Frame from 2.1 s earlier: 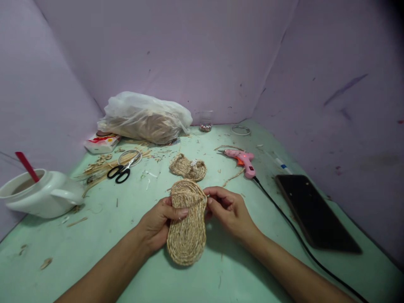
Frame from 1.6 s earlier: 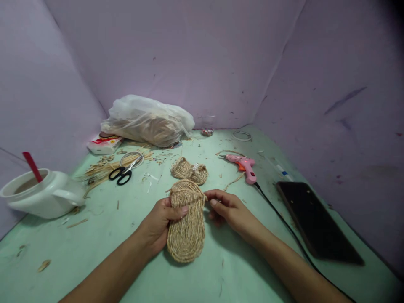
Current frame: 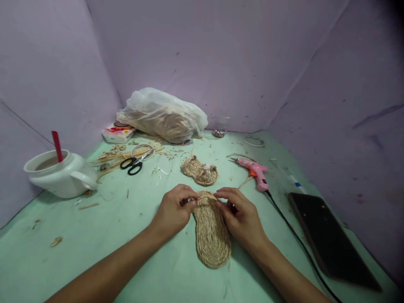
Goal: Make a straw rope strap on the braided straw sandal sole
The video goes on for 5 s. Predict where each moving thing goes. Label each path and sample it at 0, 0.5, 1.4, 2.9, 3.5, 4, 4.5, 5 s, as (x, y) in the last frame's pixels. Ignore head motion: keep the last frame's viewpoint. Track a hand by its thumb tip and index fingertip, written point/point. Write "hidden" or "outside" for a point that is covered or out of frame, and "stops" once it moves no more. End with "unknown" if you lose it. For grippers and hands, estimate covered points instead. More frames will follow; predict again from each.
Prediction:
short straw rope strap: (207, 199) (207, 199) (206, 199) (205, 205) (208, 209) (208, 205) (210, 194) (208, 203)
left hand: (196, 203)/(202, 201) (199, 198)/(203, 205) (199, 201)/(200, 195) (185, 204)/(189, 208) (189, 203)/(192, 209) (190, 200)/(194, 199) (194, 202)/(193, 206) (194, 206)/(194, 208)
right hand: (219, 202)/(213, 197) (215, 199)/(210, 199) (219, 196)/(216, 191) (221, 205)/(216, 194) (220, 211)/(218, 192) (220, 209)/(217, 192) (222, 203)/(221, 191) (219, 211)/(218, 194)

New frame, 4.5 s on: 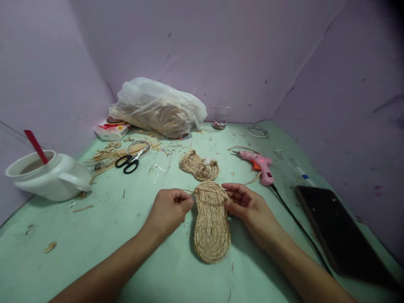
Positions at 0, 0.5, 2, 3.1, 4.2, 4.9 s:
braided straw sandal sole: (211, 222) (209, 231) (209, 221) (211, 232) (215, 236) (211, 234)
short straw rope strap: (210, 192) (208, 201) (208, 195) (208, 204) (209, 204) (206, 200)
left hand: (193, 201)/(192, 205) (194, 204)/(193, 207) (189, 194)/(191, 188) (196, 198)/(202, 193) (201, 197)/(199, 203) (196, 195)/(195, 200)
right hand: (223, 202)/(222, 188) (220, 210)/(219, 192) (221, 204)/(222, 190) (220, 210)/(215, 190) (224, 208)/(219, 194) (221, 215)/(219, 194)

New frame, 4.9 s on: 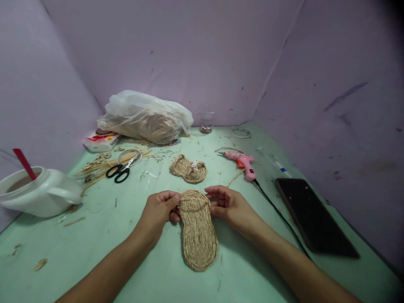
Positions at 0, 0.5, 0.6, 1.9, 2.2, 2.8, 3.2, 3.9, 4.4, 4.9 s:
left hand: (185, 196)/(184, 201) (184, 197)/(184, 201) (184, 197)/(184, 202) (181, 199)/(182, 199) (180, 200)/(182, 198) (184, 206)/(182, 200) (184, 208)/(183, 202) (181, 204)/(183, 201) stops
right hand: (208, 212)/(206, 193) (208, 210)/(206, 192) (207, 210)/(205, 192) (206, 210)/(206, 194) (207, 210)/(206, 194) (207, 210)/(206, 194) (207, 210)/(206, 194) (208, 210)/(206, 194) (206, 205)/(206, 193) (207, 198)/(206, 197)

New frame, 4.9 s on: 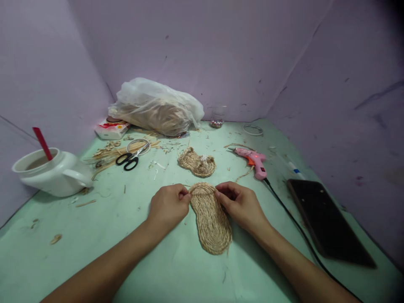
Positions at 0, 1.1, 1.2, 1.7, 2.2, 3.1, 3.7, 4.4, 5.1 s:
left hand: (188, 195)/(189, 199) (182, 189)/(189, 186) (186, 191)/(191, 187) (189, 195)/(192, 189) (185, 190)/(191, 188) (186, 192)/(191, 190) (185, 192)/(191, 190) (184, 191)/(190, 187) (183, 189)/(189, 184)
right hand: (215, 192)/(213, 191) (219, 193)/(215, 192) (219, 193)/(214, 189) (218, 194)/(212, 193) (219, 194)/(213, 191) (219, 194)/(214, 192) (219, 194)/(214, 192) (225, 185)/(221, 191) (224, 188)/(221, 195)

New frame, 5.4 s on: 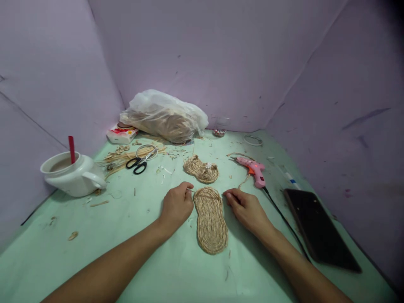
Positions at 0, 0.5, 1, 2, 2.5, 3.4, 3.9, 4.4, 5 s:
short straw rope strap: (208, 196) (208, 196) (208, 196) (209, 191) hidden hidden hidden (206, 198) (215, 202)
left hand: (188, 192)/(193, 188) (185, 205)/(192, 206) (192, 216)/(199, 225) (195, 222)/(195, 229) (197, 228)/(198, 230) (196, 225)/(198, 227) (197, 226)/(199, 227) (195, 224)/(197, 225) (193, 197)/(196, 201)
right hand: (228, 194)/(222, 199) (229, 199)/(224, 202) (222, 213)/(220, 221) (228, 201)/(218, 205) (203, 207)/(205, 210) (209, 200)/(201, 204) (204, 210)/(206, 215) (218, 204)/(204, 205) (230, 210)/(231, 194)

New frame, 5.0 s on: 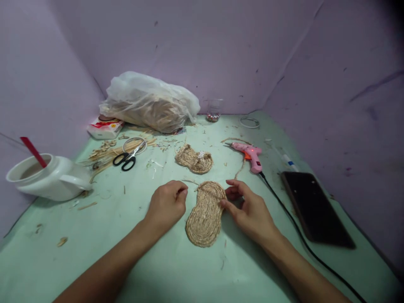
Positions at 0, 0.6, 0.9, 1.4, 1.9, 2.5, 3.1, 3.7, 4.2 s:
braided straw sandal sole: (206, 214) (204, 214) (205, 213) (206, 209) (203, 198) (205, 190) stops
short straw rope strap: (209, 193) (202, 189) (201, 190) (202, 191) (202, 190) (203, 198) (204, 202) (210, 188) (211, 182)
left hand: (185, 191)/(189, 194) (184, 189)/(188, 188) (187, 191)/(189, 189) (185, 191)/(188, 191) (185, 192)/(192, 190) (185, 194)/(190, 197) (191, 191)/(195, 196) (176, 156)/(177, 148) (182, 163)/(178, 151)
right hand: (224, 200)/(225, 183) (215, 192)/(216, 178) (216, 193)/(216, 180) (220, 195)/(219, 182) (217, 194)/(213, 185) (216, 196)/(213, 197) (219, 198)/(216, 200) (222, 189)/(221, 191) (221, 182)/(222, 185)

